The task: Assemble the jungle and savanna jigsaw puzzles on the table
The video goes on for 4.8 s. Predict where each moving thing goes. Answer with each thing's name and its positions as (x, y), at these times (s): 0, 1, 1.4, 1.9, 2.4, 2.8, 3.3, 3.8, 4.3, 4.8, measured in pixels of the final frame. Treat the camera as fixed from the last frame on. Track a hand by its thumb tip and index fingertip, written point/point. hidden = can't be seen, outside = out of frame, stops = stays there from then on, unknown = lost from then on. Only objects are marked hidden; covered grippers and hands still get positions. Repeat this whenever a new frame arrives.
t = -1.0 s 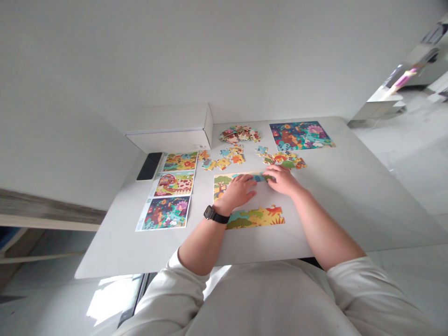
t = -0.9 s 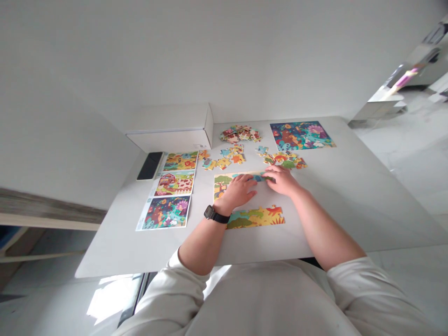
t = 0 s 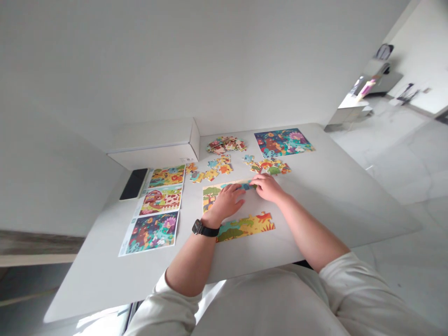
left hand: (242, 201)/(246, 193) (206, 187)/(207, 184) (206, 189)/(207, 186) (204, 189)/(206, 186) (205, 189)/(207, 187) stops
right hand: (258, 186)/(248, 186) (259, 182)/(250, 181) (264, 176)/(257, 171) (298, 162)/(297, 155) (287, 168)/(288, 164) (289, 172)/(288, 169) (293, 171)/(292, 168) (272, 173)/(269, 168) (269, 175)/(264, 171) (261, 174)/(255, 170)

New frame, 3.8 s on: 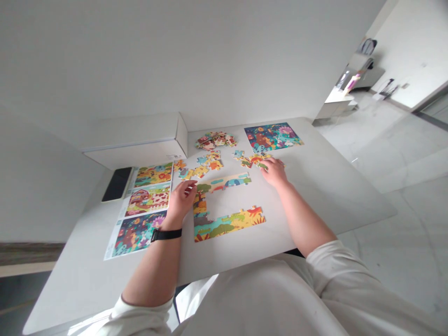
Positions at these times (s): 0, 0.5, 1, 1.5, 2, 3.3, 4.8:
orange and yellow corner puzzle piece: (216, 163) (216, 163) (216, 163) (216, 163) (218, 164) (269, 179) (273, 208)
left hand: (195, 187)/(197, 184) (196, 187)/(198, 184) (197, 188)/(200, 184) (199, 190)/(204, 186) (198, 189)/(203, 186) (241, 205)/(244, 199) (254, 221)/(261, 217)
right hand: (262, 168)/(259, 163) (259, 170)/(255, 166) (251, 169)/(245, 165) (222, 166)/(218, 162) (221, 170)/(217, 160) (271, 180)/(274, 181) (270, 212)/(270, 203)

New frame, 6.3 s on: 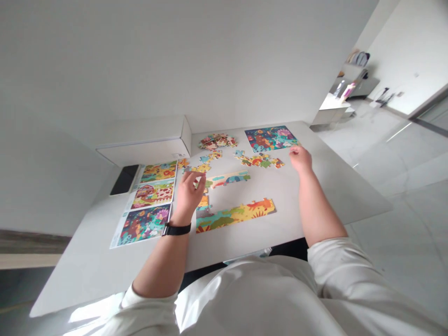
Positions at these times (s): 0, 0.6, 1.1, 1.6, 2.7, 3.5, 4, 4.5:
yellow and red edge puzzle piece: (278, 163) (277, 163) (278, 164) (281, 164) (259, 168) (250, 179) (251, 180) (264, 187)
left hand: (203, 178)/(205, 178) (211, 183)/(214, 185) (213, 184)/(215, 185) (215, 185)/(217, 186) (246, 176)/(242, 172) (250, 184)/(244, 185) (251, 185)/(246, 186) (250, 191)/(250, 189)
right hand: (292, 154)/(289, 151) (279, 162)/(277, 159) (281, 166)/(278, 162) (281, 169)/(282, 158) (260, 170)/(260, 159) (252, 178)/(252, 171) (254, 179)/(256, 173) (263, 187)/(260, 179)

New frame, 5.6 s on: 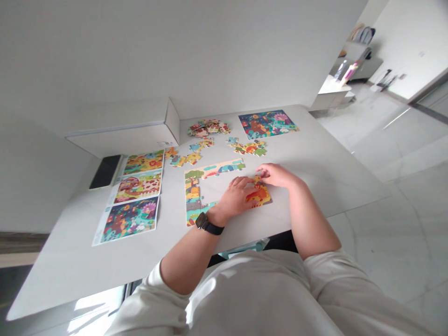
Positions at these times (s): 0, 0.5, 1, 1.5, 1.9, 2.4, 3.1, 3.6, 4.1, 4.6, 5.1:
green treetop corner puzzle piece: (261, 151) (261, 151) (261, 151) (261, 151) (261, 151) (261, 151) (263, 157) (260, 155) (246, 150) (237, 159) (239, 158)
left hand: (255, 202)/(259, 191) (255, 203)/(259, 192) (255, 203)/(259, 191) (240, 177)/(241, 172) (189, 176)/(192, 173) (181, 175)/(184, 171) (181, 175)/(184, 172) (181, 173)/(183, 169) (229, 157)/(226, 161) (232, 161)/(229, 167) (233, 161)/(231, 166)
right hand: (260, 181)/(254, 173) (260, 183)/(255, 173) (260, 179)/(257, 172) (264, 168)/(262, 166) (261, 168)/(262, 167) (264, 159)/(262, 154) (264, 161)/(267, 154) (261, 158)/(263, 156) (248, 153)/(251, 153) (240, 159)/(243, 159) (242, 157)/(244, 154)

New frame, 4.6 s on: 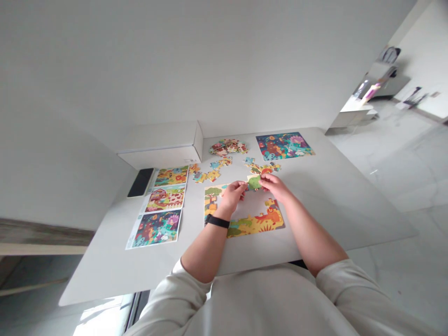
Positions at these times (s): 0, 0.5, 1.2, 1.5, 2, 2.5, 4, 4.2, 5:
orange lion puzzle piece: (267, 170) (267, 170) (267, 170) (267, 170) (267, 170) (267, 170) (268, 169) (276, 168) hidden
left hand: (249, 183)/(246, 188) (251, 183)/(248, 187) (253, 194)/(256, 187) (259, 199)/(263, 190) (261, 201)/(263, 191) (260, 199)/(263, 189) (214, 193)/(218, 192) stops
right hand: (257, 182)/(259, 180) (259, 180)/(260, 176) (267, 180)/(264, 176) (267, 181)/(262, 178) (268, 184)/(260, 184) (267, 185)/(259, 186) (265, 180)/(262, 175) (270, 179)/(269, 173) (257, 174)/(262, 170)

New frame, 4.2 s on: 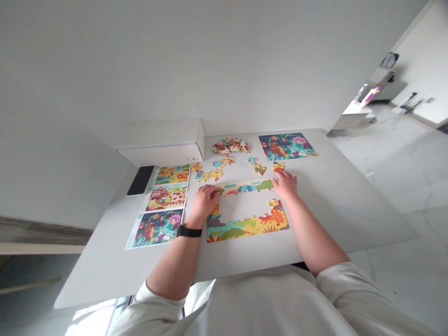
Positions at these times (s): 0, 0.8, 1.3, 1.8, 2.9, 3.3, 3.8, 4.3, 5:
yellow puzzle piece with brown branches: (260, 169) (259, 168) (261, 167) (262, 180) (256, 188) (273, 187) (273, 192) stops
left hand: (217, 193)/(220, 191) (217, 193)/(221, 191) (216, 191)/(219, 187) (250, 184)/(246, 181) (253, 190)/(248, 192) (257, 199)/(256, 194) (271, 218)/(276, 210) stops
right hand: (273, 179)/(272, 173) (260, 174)/(265, 170) (265, 171)/(266, 163) (266, 182)/(268, 177) (259, 188)/(260, 184) (272, 189)/(274, 184) (274, 193)/(272, 189) stops

